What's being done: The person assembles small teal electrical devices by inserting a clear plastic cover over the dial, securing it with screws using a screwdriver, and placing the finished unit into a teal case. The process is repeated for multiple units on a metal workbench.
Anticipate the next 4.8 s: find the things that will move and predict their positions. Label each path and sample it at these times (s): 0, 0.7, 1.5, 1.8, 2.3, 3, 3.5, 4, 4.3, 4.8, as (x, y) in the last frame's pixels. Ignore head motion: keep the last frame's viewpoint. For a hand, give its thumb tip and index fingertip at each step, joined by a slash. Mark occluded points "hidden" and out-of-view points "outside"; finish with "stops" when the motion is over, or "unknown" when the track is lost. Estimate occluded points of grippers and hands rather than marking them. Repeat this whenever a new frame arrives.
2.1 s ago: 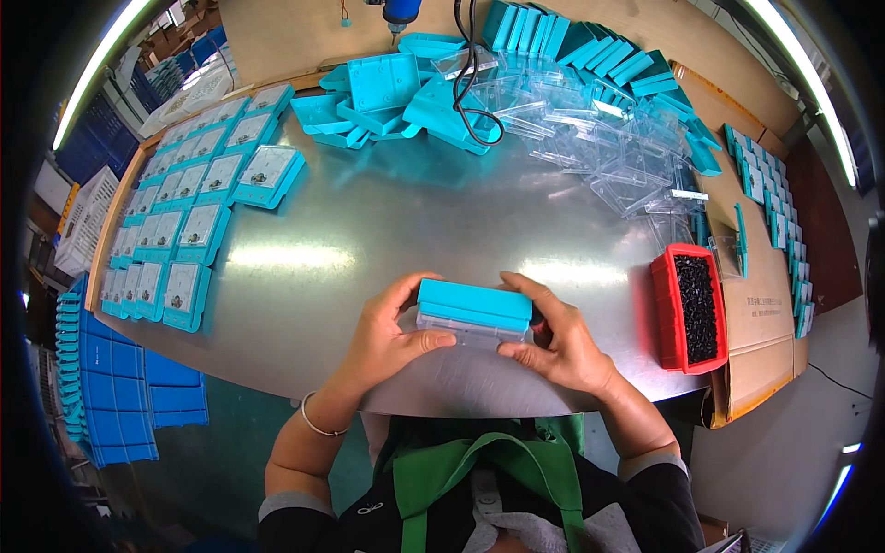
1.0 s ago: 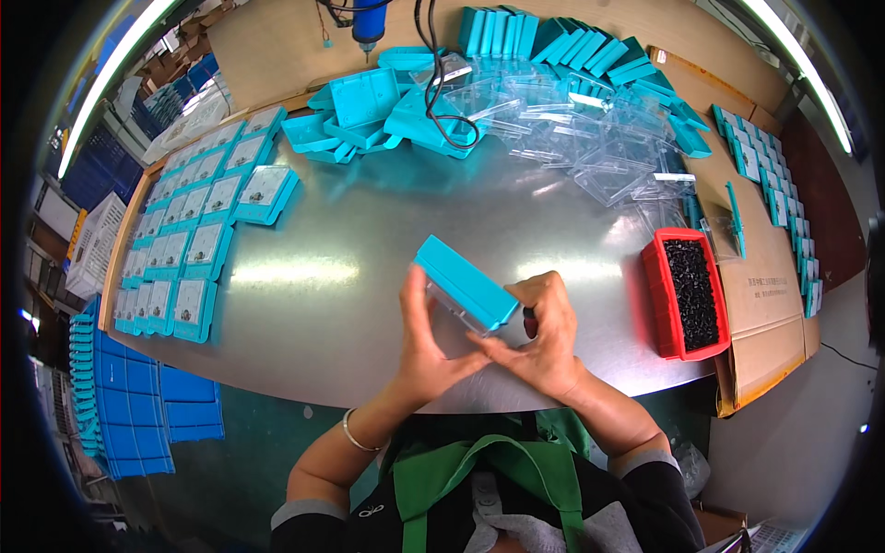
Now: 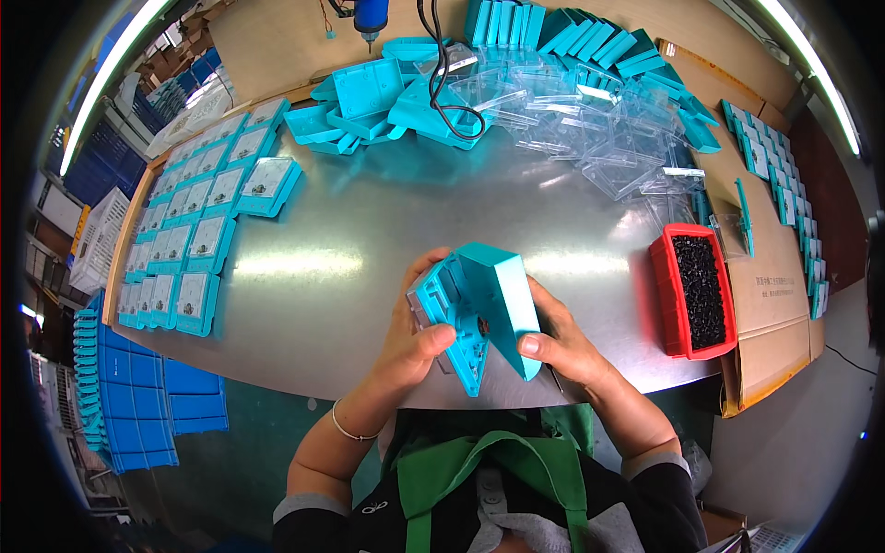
teal voltmeter with clear cover: (449, 325) (452, 328) (382, 280) (255, 262) (280, 147) stops
teal plastic case: (503, 304) (488, 314) (427, 310) (289, 260) (287, 225) hidden hidden hidden hidden hidden
cased teal voltmeter: (268, 184) (268, 184) (268, 184) (268, 184) (275, 159) hidden hidden hidden hidden hidden
teal voltmeter dial panel: (744, 217) (744, 217) (744, 217) (744, 217) (744, 217) (744, 217) (745, 217) (530, 243) (472, 288) (483, 299)
red-handled screwdriver: (552, 373) (527, 342) (504, 313) (497, 304) (485, 289) (466, 266) (491, 271) (523, 278) (546, 282) (547, 292)
left hand: (455, 333)/(445, 252) (492, 377)/(446, 260) (424, 337)/(412, 283) (292, 287)/(275, 249) (280, 169)/(284, 156) (244, 152)/(242, 138) (368, 274)/(376, 270) (498, 245)/(535, 242) (462, 297)/(476, 279) (479, 314)/(487, 296)
right hand: (516, 345)/(502, 269) (476, 396)/(482, 281) (414, 266)/(436, 271) (427, 278)/(430, 267) (441, 285)/(436, 275) (455, 270)/(444, 252) (745, 245)/(755, 242) (576, 287)/(575, 273) (562, 262)/(550, 257) (534, 287)/(551, 272)

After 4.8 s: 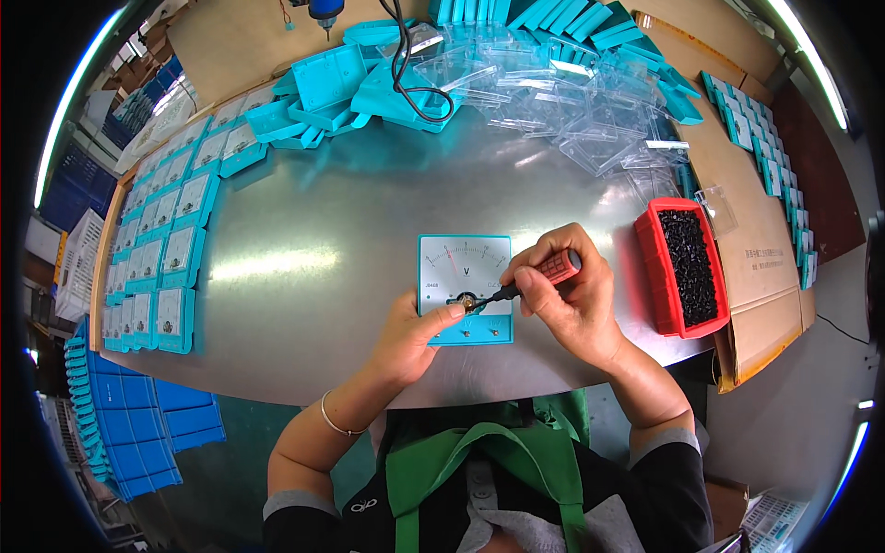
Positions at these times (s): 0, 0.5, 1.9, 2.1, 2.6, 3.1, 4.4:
teal voltmeter dial panel: (465, 288) (456, 270) (467, 281) (486, 239) (413, 245) (415, 255) (403, 251)
red-handled screwdriver: (532, 279) (638, 229) hidden hidden (564, 291) (517, 292) (486, 275)
clear plastic cover: hidden hidden (488, 268) (488, 268) (488, 268) (488, 268) (478, 285)
left hand: (461, 305)/(468, 285) (457, 298)/(457, 274) (462, 296)/(464, 269) (486, 256)/(487, 236) (397, 260)/(409, 239) (404, 268)/(412, 251) (387, 262)/(398, 245)
right hand: (518, 275)/(535, 257) (632, 207)/(633, 193) (691, 269)/(693, 265) (685, 274)/(687, 267) (559, 289)/(547, 282) (516, 291)/(509, 292) (501, 300)/(497, 288)

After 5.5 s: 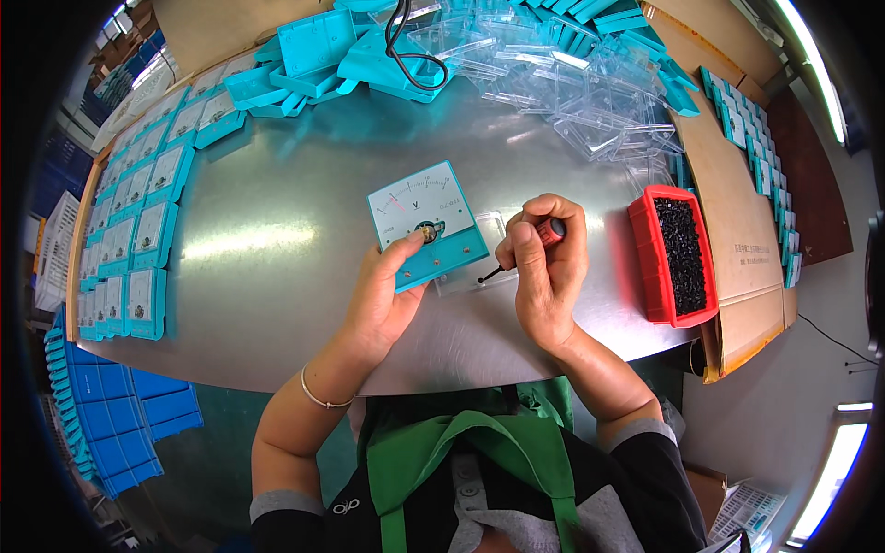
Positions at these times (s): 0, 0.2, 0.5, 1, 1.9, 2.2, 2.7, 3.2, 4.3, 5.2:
teal voltmeter dial panel: (427, 225) (428, 226) (424, 225) (418, 222) (412, 261) (441, 268) (447, 286) (447, 278) (330, 221) (379, 240)
red-handled screwdriver: (527, 246) (528, 250) (526, 252) (517, 253) (580, 242) (512, 262) (512, 277) (553, 293) (417, 215) (561, 227)
clear plastic cover: (473, 263) (473, 263) (473, 263) (473, 263) (522, 216) (441, 252) (448, 269) (445, 260) (311, 214) (349, 219)
right hand: (516, 228)/(526, 208) (516, 234)/(529, 218) (512, 237)/(522, 227) (497, 240)/(491, 233) (534, 278)/(533, 210) (478, 299)/(466, 241) (483, 318)/(465, 261) (511, 279)/(496, 273) (378, 223)/(385, 192) (458, 223)/(459, 164)

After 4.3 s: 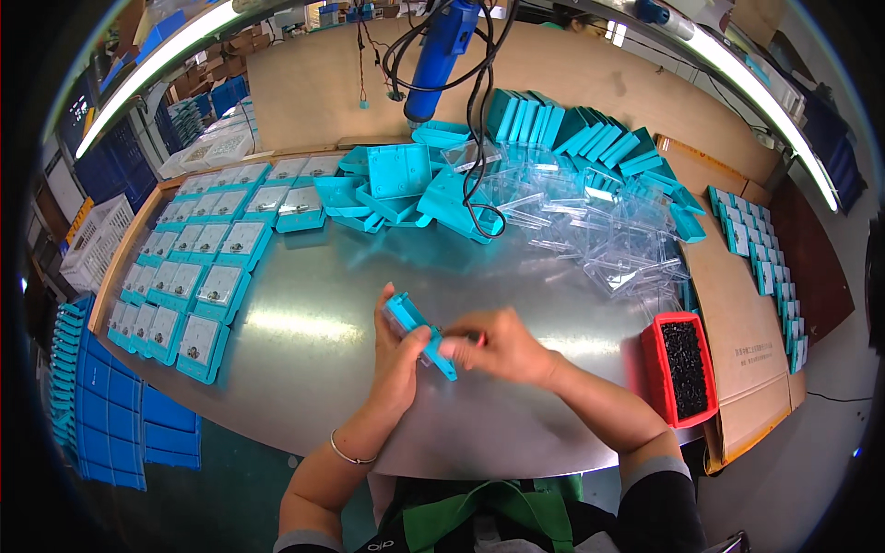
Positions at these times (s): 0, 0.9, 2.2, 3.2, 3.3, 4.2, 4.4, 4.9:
teal voltmeter dial panel: (422, 336) (448, 352) (478, 391) (486, 392) (486, 393) (284, 247) (290, 241) (292, 241)
red-handled screwdriver: (477, 339) (585, 353) (523, 399) (548, 396) (548, 395) hidden hidden hidden
clear plastic cover: (402, 326) (429, 334) (470, 393) (482, 402) (483, 403) (283, 241) (289, 236) (291, 236)
teal plastic case: hidden (500, 316) (497, 385) (491, 373) (491, 374) (301, 258) (306, 253) hidden
left hand: (429, 331)/(393, 287) (443, 343)/(435, 300) (505, 428)/(474, 337) (467, 399)/(458, 344) (468, 399)/(457, 344) (283, 281)/(287, 248) (311, 288)/(306, 251) (439, 426)/(448, 403)
right hand: (447, 342)/(453, 317) (504, 347)/(509, 299) (495, 439)/(502, 348) (514, 416)/(517, 364) (513, 413)/(516, 364) (582, 360)/(581, 338) (684, 304)/(689, 290) (719, 246)/(719, 226)

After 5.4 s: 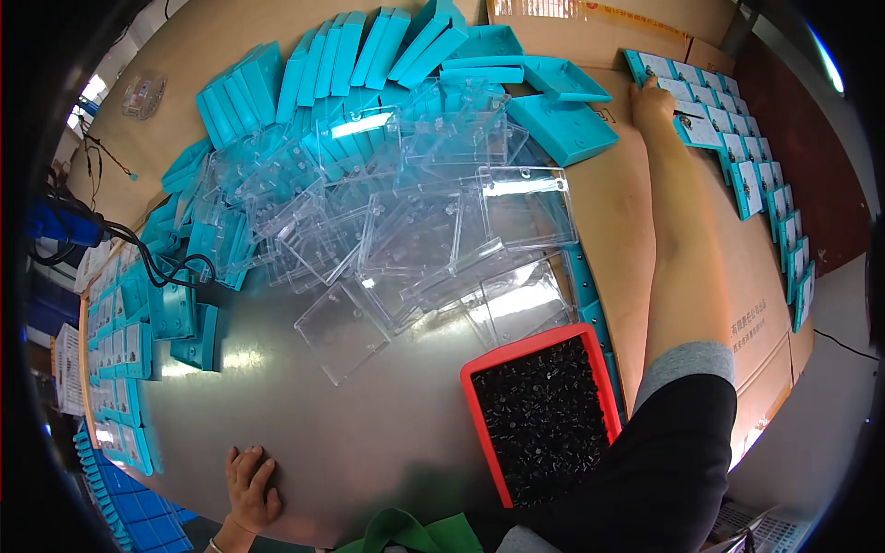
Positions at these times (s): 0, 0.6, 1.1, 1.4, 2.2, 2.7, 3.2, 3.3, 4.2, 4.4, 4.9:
red-handled screwdriver: (680, 113) (731, 307) (329, 486) (250, 519) (285, 490) (414, 417) (399, 405) (429, 437) (544, 451) (380, 487) (335, 477)
teal voltmeter dial panel: (696, 127) (676, 213) (267, 480) (255, 477) (284, 495) (225, 450) (231, 469) (242, 468) (221, 449) stops
clear plastic cover: (343, 330) (343, 330) (343, 330) (343, 330) (343, 330) (321, 347) (324, 423) (328, 451) (297, 451) stops
teal voltmeter dial panel: (672, 95) (631, 153) stops
left hand: (272, 491)/(268, 465) (277, 483)/(274, 457) (251, 435)/(296, 439) (262, 473)/(279, 445) (298, 498)/(306, 472) (243, 451)/(251, 423) (246, 466)/(255, 439) (260, 468)/(267, 438) (234, 443)/(239, 413) (236, 440)/(243, 412) (238, 443)/(246, 417)
right hand: (641, 105)/(637, 89) (673, 273)/(663, 241) (298, 508)/(262, 494) (230, 519)/(246, 493) (259, 472)/(285, 471) (337, 391)/(332, 373) (315, 427)/(321, 400) (336, 440)/(357, 423) (526, 443)/(525, 438) (371, 482)/(357, 476) (326, 475)/(320, 471)

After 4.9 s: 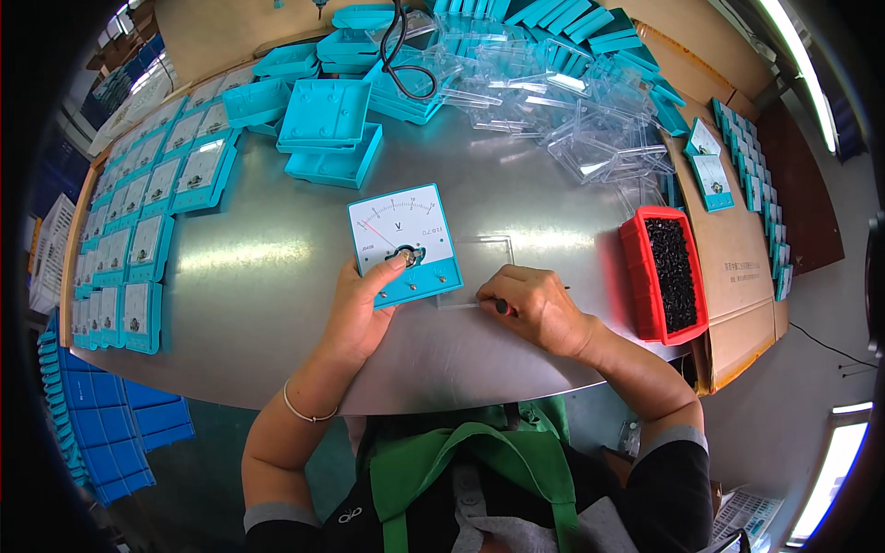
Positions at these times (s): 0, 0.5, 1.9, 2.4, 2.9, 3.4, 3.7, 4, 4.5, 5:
red-handled screwdriver: (509, 306) (504, 310) (523, 276) (511, 268) (536, 260) (549, 263) (521, 271) (518, 279) (552, 301) hidden
teal voltmeter dial panel: (405, 246) (405, 247) (430, 244) (429, 244) (415, 249) (435, 274) (447, 280) (448, 286) (450, 287) (476, 288)
clear plastic cover: (477, 271) (477, 271) (477, 271) (477, 271) (477, 271) (485, 236) (449, 260) (449, 268) (450, 274) (478, 272)
left hand: (400, 259)/(403, 239) (399, 261)/(402, 240) (419, 252)/(432, 238) (423, 251)/(434, 237) (417, 264)/(414, 244) (396, 272)/(427, 263) (383, 264)/(438, 264) (384, 268)/(440, 269) (434, 311)/(445, 283) (444, 309)/(467, 285)
right hand: (493, 308)/(492, 301) (488, 309)/(488, 305) (510, 271)/(501, 275) (502, 248)/(490, 246) (501, 264)/(493, 255) (514, 293)/(515, 234) (488, 310)/(478, 253) (489, 317)/(475, 262) (507, 298)/(495, 274) (478, 329)/(471, 312)

